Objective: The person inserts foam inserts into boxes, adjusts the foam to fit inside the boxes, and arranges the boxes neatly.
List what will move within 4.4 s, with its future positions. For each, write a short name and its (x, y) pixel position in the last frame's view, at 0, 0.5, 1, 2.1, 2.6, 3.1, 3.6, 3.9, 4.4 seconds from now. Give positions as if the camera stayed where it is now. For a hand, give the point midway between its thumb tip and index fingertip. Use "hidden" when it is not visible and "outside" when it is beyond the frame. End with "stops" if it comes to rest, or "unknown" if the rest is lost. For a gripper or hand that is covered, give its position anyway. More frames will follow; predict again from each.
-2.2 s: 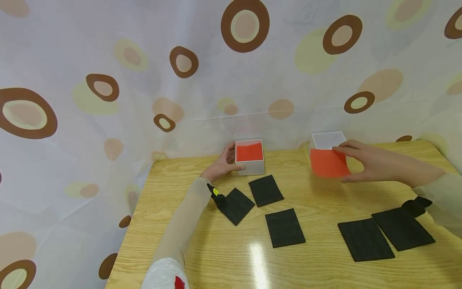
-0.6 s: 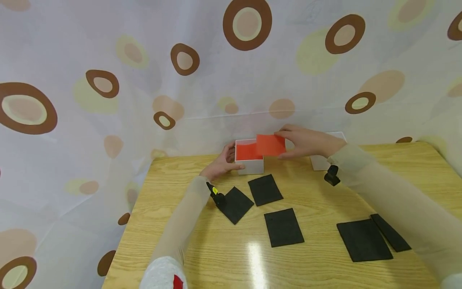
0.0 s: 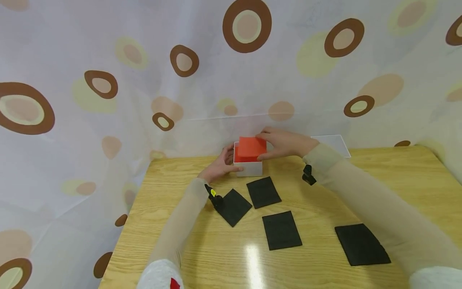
red foam square: (252, 147) (247, 148) (247, 149) (245, 150) stops
right hand: (261, 149) (256, 151) (255, 156) (247, 157) (246, 159) (248, 163) stops

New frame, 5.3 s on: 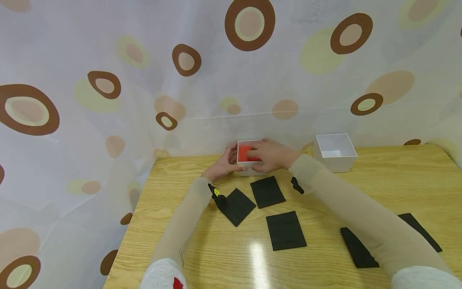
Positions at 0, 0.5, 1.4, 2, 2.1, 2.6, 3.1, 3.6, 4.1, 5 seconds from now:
right hand: (255, 163) (259, 162) (264, 162) (267, 162) (267, 161) (267, 164) (272, 156) (300, 148) (332, 145) (344, 146)

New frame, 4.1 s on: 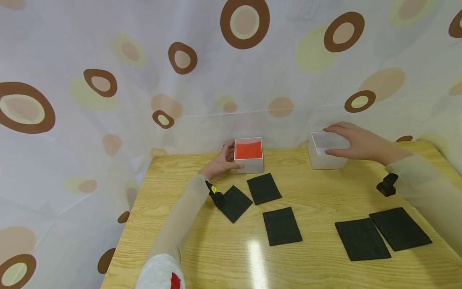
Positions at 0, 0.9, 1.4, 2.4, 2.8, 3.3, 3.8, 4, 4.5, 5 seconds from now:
right hand: (326, 142) (339, 143) (336, 147) (328, 152) stops

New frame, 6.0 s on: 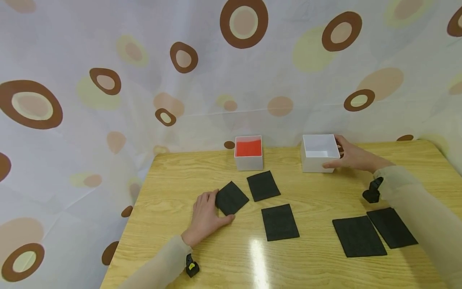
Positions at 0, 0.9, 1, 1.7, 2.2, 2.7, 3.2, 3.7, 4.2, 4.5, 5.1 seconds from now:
black foam square: (231, 198) (256, 184) (263, 183) (298, 153) (314, 145) (322, 144) stops
left hand: (232, 200) (254, 187) (259, 184) (292, 154) (308, 145) (318, 144) (318, 148) (319, 150) (318, 150) (320, 147) (325, 150)

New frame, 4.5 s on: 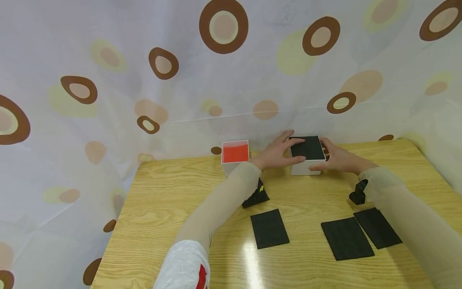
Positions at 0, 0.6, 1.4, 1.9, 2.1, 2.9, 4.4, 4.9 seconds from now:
left hand: (306, 150) (311, 153) (318, 155) (320, 156) (319, 157) (318, 161) (302, 159) (277, 176)

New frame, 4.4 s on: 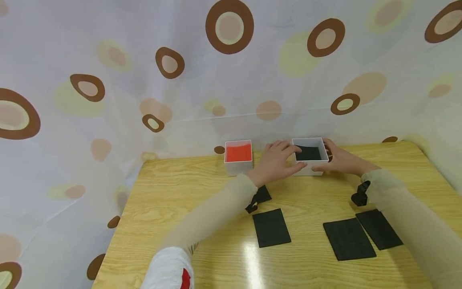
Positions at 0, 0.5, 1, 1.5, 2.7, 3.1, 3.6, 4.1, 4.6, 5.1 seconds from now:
black foam square: (261, 194) (261, 194) (261, 194) (261, 194) (253, 191) (253, 190) stops
left hand: (305, 159) (280, 176) (262, 186) (253, 189) stops

